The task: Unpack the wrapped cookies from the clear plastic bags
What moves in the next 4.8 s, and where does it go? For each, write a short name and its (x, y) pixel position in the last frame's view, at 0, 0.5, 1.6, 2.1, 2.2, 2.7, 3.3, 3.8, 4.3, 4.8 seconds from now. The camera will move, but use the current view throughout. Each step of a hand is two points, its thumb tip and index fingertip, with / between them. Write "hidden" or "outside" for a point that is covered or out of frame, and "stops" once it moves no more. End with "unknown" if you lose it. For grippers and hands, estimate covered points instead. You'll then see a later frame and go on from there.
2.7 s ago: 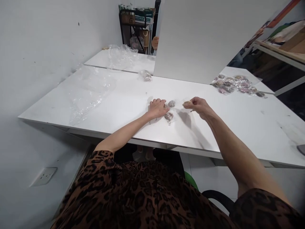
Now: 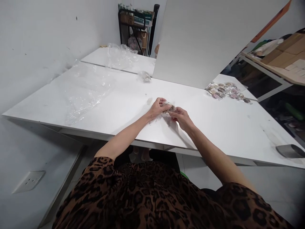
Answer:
wrapped square brown cookie: (166, 106) (172, 107) hidden hidden hidden hidden hidden hidden hidden hidden
clear plastic bag: (145, 77) (145, 77) (145, 77) (144, 78) (144, 78) (157, 97) (167, 97) (167, 104) (166, 111) (158, 113)
left hand: (170, 105)/(165, 101) (173, 101)/(169, 105) (166, 100)/(166, 102) (161, 95)/(161, 96) (160, 94)/(161, 95) (160, 90)/(153, 93) (154, 88)/(161, 86) (152, 86)/(160, 89) (156, 87)/(162, 93) (143, 77)/(151, 74)
right hand: (167, 113)/(172, 112) (165, 112)/(170, 107) (183, 95)/(185, 94) (145, 84)/(147, 80) (146, 82)/(147, 80) (161, 100)/(162, 98) (174, 96)/(173, 99) (184, 92)/(184, 99) (191, 91)/(191, 92) (170, 103)/(169, 108)

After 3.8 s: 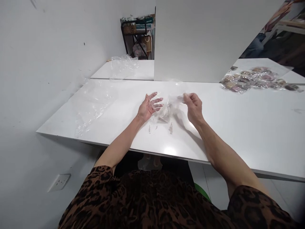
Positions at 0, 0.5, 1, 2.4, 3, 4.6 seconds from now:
clear plastic bag: (167, 108) (168, 116) (158, 119) (154, 80) (171, 112) (81, 53)
large empty clear plastic bag: (94, 105) (94, 105) (94, 105) (94, 105) (94, 105) (92, 89)
left hand: (148, 92)/(158, 93) (152, 93)/(161, 97) (134, 86)/(145, 81) unknown
right hand: (184, 94)/(186, 100) (194, 90)/(196, 91) (170, 108)/(171, 112) (192, 96)/(179, 93) (199, 93)/(176, 98) (173, 116)/(172, 114)

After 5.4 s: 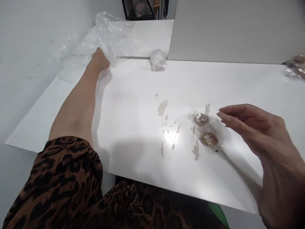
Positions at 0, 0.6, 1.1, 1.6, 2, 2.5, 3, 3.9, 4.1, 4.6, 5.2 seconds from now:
clear plastic bag: (80, 24) (102, 35) (102, 35) (102, 35) (102, 35) (102, 35) (102, 35) (102, 35) (102, 35) (102, 35) hidden
large empty clear plastic bag: (75, 68) (77, 61) stops
wrapped golden cookie: (209, 139) (209, 139) (198, 143) (210, 138) (302, 122) (297, 77) stops
wrapped dark round cookie: (202, 118) (214, 120) (205, 147) (218, 145) outside hidden hidden hidden hidden hidden hidden
clear plastic bag: (158, 60) (158, 60) (158, 60) (158, 60) (158, 60) (158, 60) (158, 60) (187, 89) (182, 105) (184, 103) (185, 109)
right hand: (218, 117)/(219, 113) (206, 119)/(212, 115) (198, 148)/(205, 149) (219, 150)/(217, 134) outside unknown

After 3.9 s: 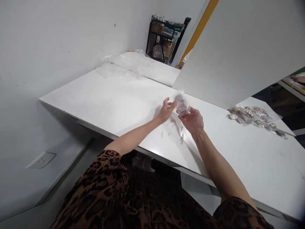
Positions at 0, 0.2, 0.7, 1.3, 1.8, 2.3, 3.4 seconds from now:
clear plastic bag: (182, 104) (178, 112) (179, 112) (179, 114) (179, 112) (172, 115) (172, 119)
left hand: (176, 101)/(170, 98) (181, 105)/(173, 102) (178, 116)/(178, 108) (174, 110)/(174, 110) (175, 107)/(172, 105) (161, 104)/(160, 98) (175, 103)/(171, 96)
right hand: (189, 107)/(186, 106) (186, 115)/(186, 112) (191, 114)/(190, 111) (196, 111)/(189, 112) (195, 114)/(193, 108) (188, 116)/(191, 113) (184, 118)/(187, 115)

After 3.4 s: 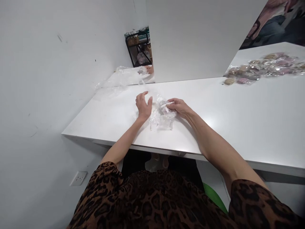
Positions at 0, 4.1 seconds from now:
clear plastic bag: (162, 111) (162, 71)
left hand: (152, 97)/(147, 92) (150, 99)/(140, 87)

